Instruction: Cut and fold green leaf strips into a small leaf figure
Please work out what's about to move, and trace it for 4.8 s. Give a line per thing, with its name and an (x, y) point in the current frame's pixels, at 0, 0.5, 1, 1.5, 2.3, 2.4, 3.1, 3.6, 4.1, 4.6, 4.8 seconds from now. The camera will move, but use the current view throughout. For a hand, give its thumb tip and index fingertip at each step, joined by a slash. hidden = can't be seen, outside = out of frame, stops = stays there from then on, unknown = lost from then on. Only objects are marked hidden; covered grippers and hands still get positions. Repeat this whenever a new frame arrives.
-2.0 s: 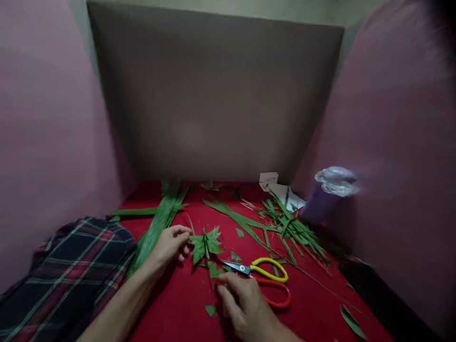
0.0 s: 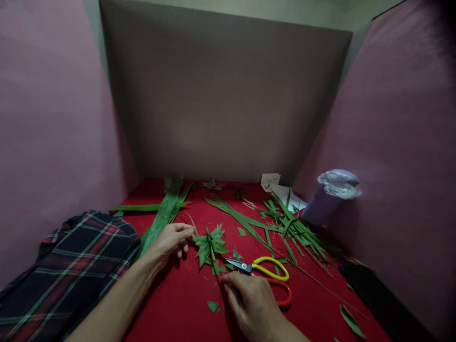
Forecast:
green star-shaped leaf figure: (210, 245) (210, 245) (210, 245) (210, 245) (210, 256) (210, 256) (208, 234) (205, 216) (226, 225) (229, 244) (221, 260)
scissors with red and yellow handles: (259, 273) (259, 273) (259, 273) (259, 273) (255, 273) (255, 273) (279, 225) (237, 307) (256, 253) (264, 256) (255, 267)
left hand: (196, 230)/(194, 234) (201, 231)/(197, 237) (204, 232)/(197, 240) (205, 232)/(196, 241) (200, 243)/(195, 247) (201, 242)/(194, 247) (198, 235)/(194, 232) (192, 228)/(186, 224) (214, 238)/(208, 236) (204, 283)/(195, 264) (219, 270)/(221, 262)
right hand: (230, 284)/(221, 288) (229, 286)/(221, 290) (230, 285)/(222, 291) (232, 287)/(227, 294) (263, 270)/(260, 274) (263, 270)/(259, 274) (289, 240)/(278, 220) (226, 337)/(232, 291) (235, 239)/(252, 235) (244, 250)/(259, 238) (234, 267)/(249, 247)

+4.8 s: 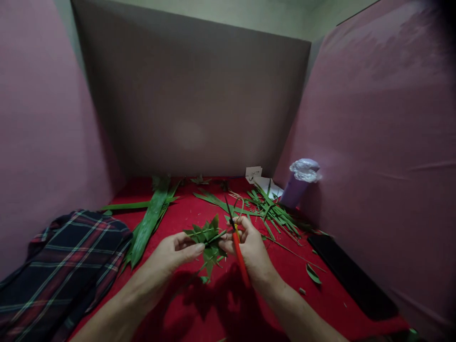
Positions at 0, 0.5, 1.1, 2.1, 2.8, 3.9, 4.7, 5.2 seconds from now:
green star-shaped leaf figure: (208, 239) (192, 223) (184, 218) (186, 219) stops
scissors with red and yellow handles: (236, 239) (243, 248) (221, 247) (220, 255) stops
left hand: (205, 243)/(207, 239) (188, 225)/(184, 224) (180, 221)/(176, 222) (182, 223)/(176, 224) (183, 224)/(176, 225) (186, 225)/(182, 225) (185, 226)/(181, 226) (186, 227)/(184, 226)
right hand: (218, 241)/(231, 225) (226, 245)/(229, 235) (207, 246)/(207, 260) (206, 261)/(206, 271) (207, 263)/(206, 270) (207, 263)/(208, 273) (207, 261)/(211, 273) (210, 258)/(210, 272)

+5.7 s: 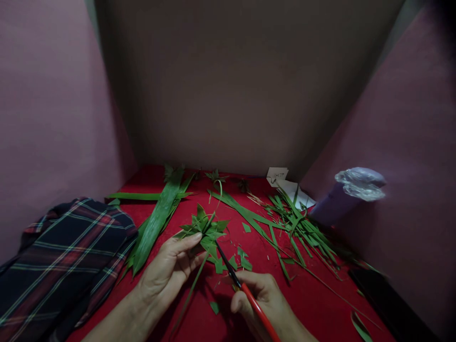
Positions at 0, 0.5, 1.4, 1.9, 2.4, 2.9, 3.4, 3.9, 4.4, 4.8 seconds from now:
green star-shaped leaf figure: (204, 231) (204, 231) (203, 231) (201, 231) (203, 233) (211, 242) (213, 246) stops
scissors with red and yellow handles: (244, 289) (243, 289) (243, 292) (245, 292) (243, 272) hidden hidden hidden hidden (273, 286)
left hand: (201, 237)/(199, 238) (202, 236)/(197, 238) (201, 236)/(194, 238) (200, 235)/(195, 236) (200, 237)/(194, 239) (210, 244)/(215, 243) (210, 249)/(216, 244) (211, 249)/(216, 251) (214, 253)/(217, 244) (215, 258)/(217, 250)
right hand: (228, 297)/(228, 310) (228, 301)/(228, 311) (228, 304)/(230, 315) (231, 310)/(231, 308) (254, 283)/(245, 273) (225, 259)/(227, 265) (222, 264)/(228, 269) (225, 268)/(232, 275) (225, 266)/(230, 272) (223, 265)/(228, 273)

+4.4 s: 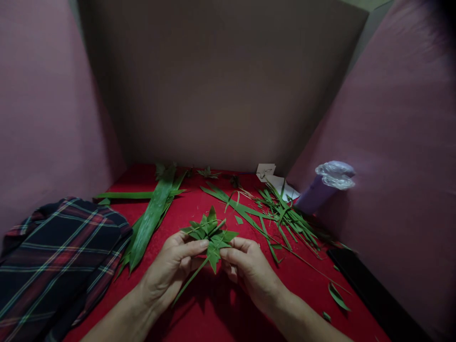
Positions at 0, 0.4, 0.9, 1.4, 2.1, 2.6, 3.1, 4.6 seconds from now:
scissors with red and yellow handles: hidden (264, 265) (264, 265) (264, 265) (239, 258) (272, 288) (248, 310) (243, 304)
left hand: (211, 242)/(214, 233) (212, 246)/(213, 239) (214, 249)/(214, 241) (206, 238)/(210, 239) (206, 236)/(206, 234) (202, 235)/(202, 234) (203, 235)/(205, 232) (203, 235)/(207, 232)
right hand: (221, 253)/(226, 259) (219, 252)/(224, 259) (220, 252)/(224, 259) (218, 249)/(224, 264) (253, 270)/(245, 268) (280, 326)/(261, 278) (243, 334)/(242, 303) (243, 329)/(230, 299)

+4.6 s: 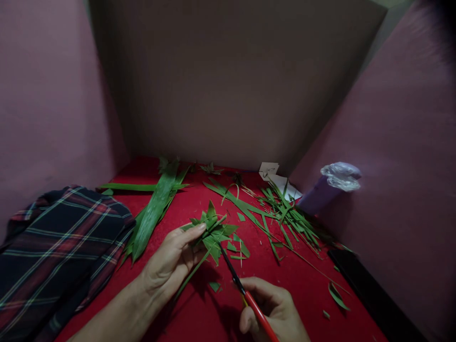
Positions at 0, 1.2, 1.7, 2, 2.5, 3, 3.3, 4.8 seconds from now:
green star-shaped leaf figure: (212, 232) (213, 233) (213, 232) (212, 231) (212, 231) (213, 232) (214, 232) (217, 246)
scissors with red and yellow handles: (247, 297) (245, 300) (245, 303) (244, 300) (245, 300) (244, 303) (243, 303) (265, 312)
left hand: (207, 228)/(211, 225) (208, 230)/(212, 225) (208, 231)/(212, 225) (208, 230)/(211, 225) (208, 230)/(209, 225) (209, 229)/(212, 224) (209, 231)/(212, 225) (213, 238)/(213, 238)
right hand: (246, 321)/(232, 292) (240, 323)/(235, 304) (230, 327)/(233, 306) (239, 318)/(229, 297) (251, 319)/(233, 304) (264, 324)/(234, 305) (266, 323)/(234, 309) (262, 341)/(258, 301)

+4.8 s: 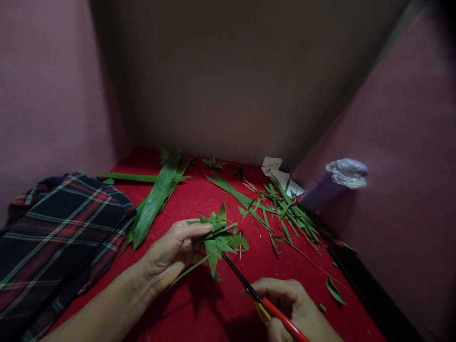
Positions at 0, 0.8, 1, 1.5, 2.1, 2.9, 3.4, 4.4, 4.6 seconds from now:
green star-shaped leaf figure: (217, 237) (218, 241) (218, 242) (218, 243) (218, 243) (216, 231) (217, 231) (203, 219) (195, 217)
scissors with red and yellow handles: (263, 303) (266, 304) (266, 305) (266, 306) (264, 304) (264, 291) (266, 292) (253, 271) (244, 263)
left hand: (213, 229)/(213, 230) (214, 233)/(217, 234) (214, 232)/(218, 233) (215, 233)/(218, 236) (215, 234)/(220, 237) (208, 225)/(206, 229) (210, 227)/(214, 225) (202, 215)/(206, 226) (195, 216)/(199, 223)
right hand: (259, 330)/(256, 292) (266, 338)/(257, 296) (275, 338)/(253, 294) (266, 335)/(250, 305) (266, 332)/(256, 326) (267, 318)/(255, 296) (267, 321)/(256, 290) (252, 288)/(247, 267) (252, 275)/(244, 261)

